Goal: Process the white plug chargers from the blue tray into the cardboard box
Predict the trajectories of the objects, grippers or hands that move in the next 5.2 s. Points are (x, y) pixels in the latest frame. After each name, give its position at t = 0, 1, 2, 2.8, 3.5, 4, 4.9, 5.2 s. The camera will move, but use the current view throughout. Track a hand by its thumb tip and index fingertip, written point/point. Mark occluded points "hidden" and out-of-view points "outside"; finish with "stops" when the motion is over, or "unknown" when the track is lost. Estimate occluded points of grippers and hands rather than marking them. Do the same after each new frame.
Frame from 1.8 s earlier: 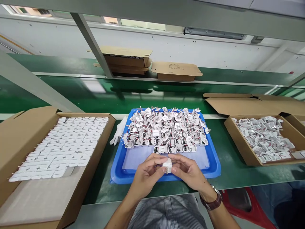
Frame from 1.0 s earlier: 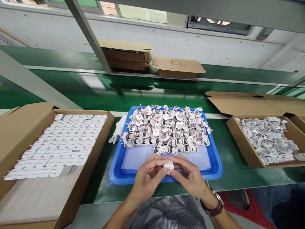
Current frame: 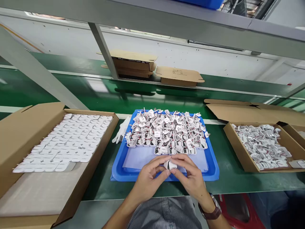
white plug charger: (170, 165) (167, 169) (169, 170) (170, 169) (170, 172) (169, 171) (167, 165) (167, 165)
left hand: (169, 169)/(171, 157) (164, 170)/(166, 169) (166, 173)/(170, 165) (168, 170)/(169, 166) (168, 176)/(173, 163) (166, 175)/(171, 167) (164, 168)/(169, 162) (165, 169)/(170, 162)
right hand: (174, 169)/(172, 160) (175, 177)/(174, 169) (181, 176)/(174, 172) (179, 179)/(174, 182) (179, 179)/(171, 172) (174, 176)/(171, 162) (171, 171)/(170, 154) (171, 170)/(168, 156)

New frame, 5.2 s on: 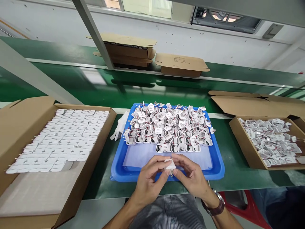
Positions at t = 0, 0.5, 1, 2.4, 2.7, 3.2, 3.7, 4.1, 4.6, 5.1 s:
left hand: (168, 170)/(174, 163) (169, 169)/(173, 162) (169, 172)/(174, 161) (168, 168)/(175, 163) (168, 168)/(174, 164) (169, 168)/(174, 165) (166, 163)/(173, 160) (170, 171)/(174, 160) (168, 173)/(173, 165) (168, 171)/(171, 164)
right hand: (174, 170)/(171, 155) (175, 173)/(171, 155) (175, 169)/(171, 156) (174, 169)/(172, 153) (174, 169)/(172, 153) (174, 169)/(172, 151) (175, 170)/(171, 154) (178, 172)/(177, 165) (182, 171)/(179, 167) (180, 172)/(178, 167)

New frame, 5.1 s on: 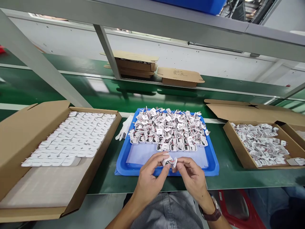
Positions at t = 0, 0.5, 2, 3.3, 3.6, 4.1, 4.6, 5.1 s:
left hand: (167, 164)/(170, 158) (167, 163)/(168, 160) (169, 169)/(171, 161) (168, 167)/(170, 162) (169, 168)/(173, 163) (169, 162)/(170, 158) stops
right hand: (178, 165)/(176, 161) (174, 174)/(174, 172) (175, 173)/(170, 165) (175, 172)/(171, 157) (174, 168)/(172, 158) (172, 164)/(170, 152) stops

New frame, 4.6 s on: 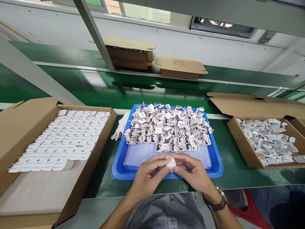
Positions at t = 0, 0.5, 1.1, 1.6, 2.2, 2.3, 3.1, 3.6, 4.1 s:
left hand: (168, 168)/(173, 161) (167, 165)/(171, 160) (167, 162)/(172, 155) (168, 163)/(173, 153) (167, 165)/(174, 155) (167, 166)/(174, 156) (167, 164)/(171, 153) (166, 161)/(171, 157) (167, 164)/(172, 160)

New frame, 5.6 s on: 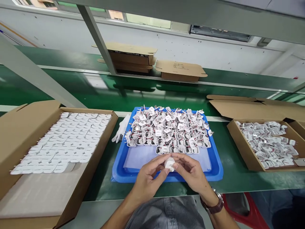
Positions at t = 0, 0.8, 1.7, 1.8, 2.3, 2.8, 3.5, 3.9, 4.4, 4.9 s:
white plug charger: (170, 164) (171, 169) (171, 165) (170, 164) (170, 165) (169, 167) (165, 169) (167, 169) (165, 171) (167, 169)
left hand: (168, 168)/(171, 154) (167, 168)/(172, 163) (167, 165)/(170, 159) (166, 164)/(169, 157) (167, 160)/(171, 156) (169, 169)/(169, 159) (166, 169)/(168, 164) (169, 171)/(171, 161) (170, 175)/(171, 165) (169, 170)/(170, 164)
right hand: (174, 165)/(170, 155) (172, 171)/(170, 164) (173, 170)/(170, 159) (173, 171)/(171, 156) (176, 169)/(175, 163) (178, 170)/(176, 164) (174, 174)/(172, 168) (176, 170)/(174, 165) (172, 174)/(169, 168) (176, 171)/(173, 166)

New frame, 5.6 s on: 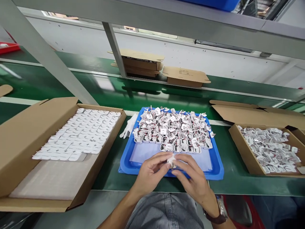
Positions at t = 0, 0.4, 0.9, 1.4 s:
right hand: (177, 169)/(173, 161) (175, 164)/(171, 156) (173, 164)/(171, 155) (173, 162)/(171, 152)

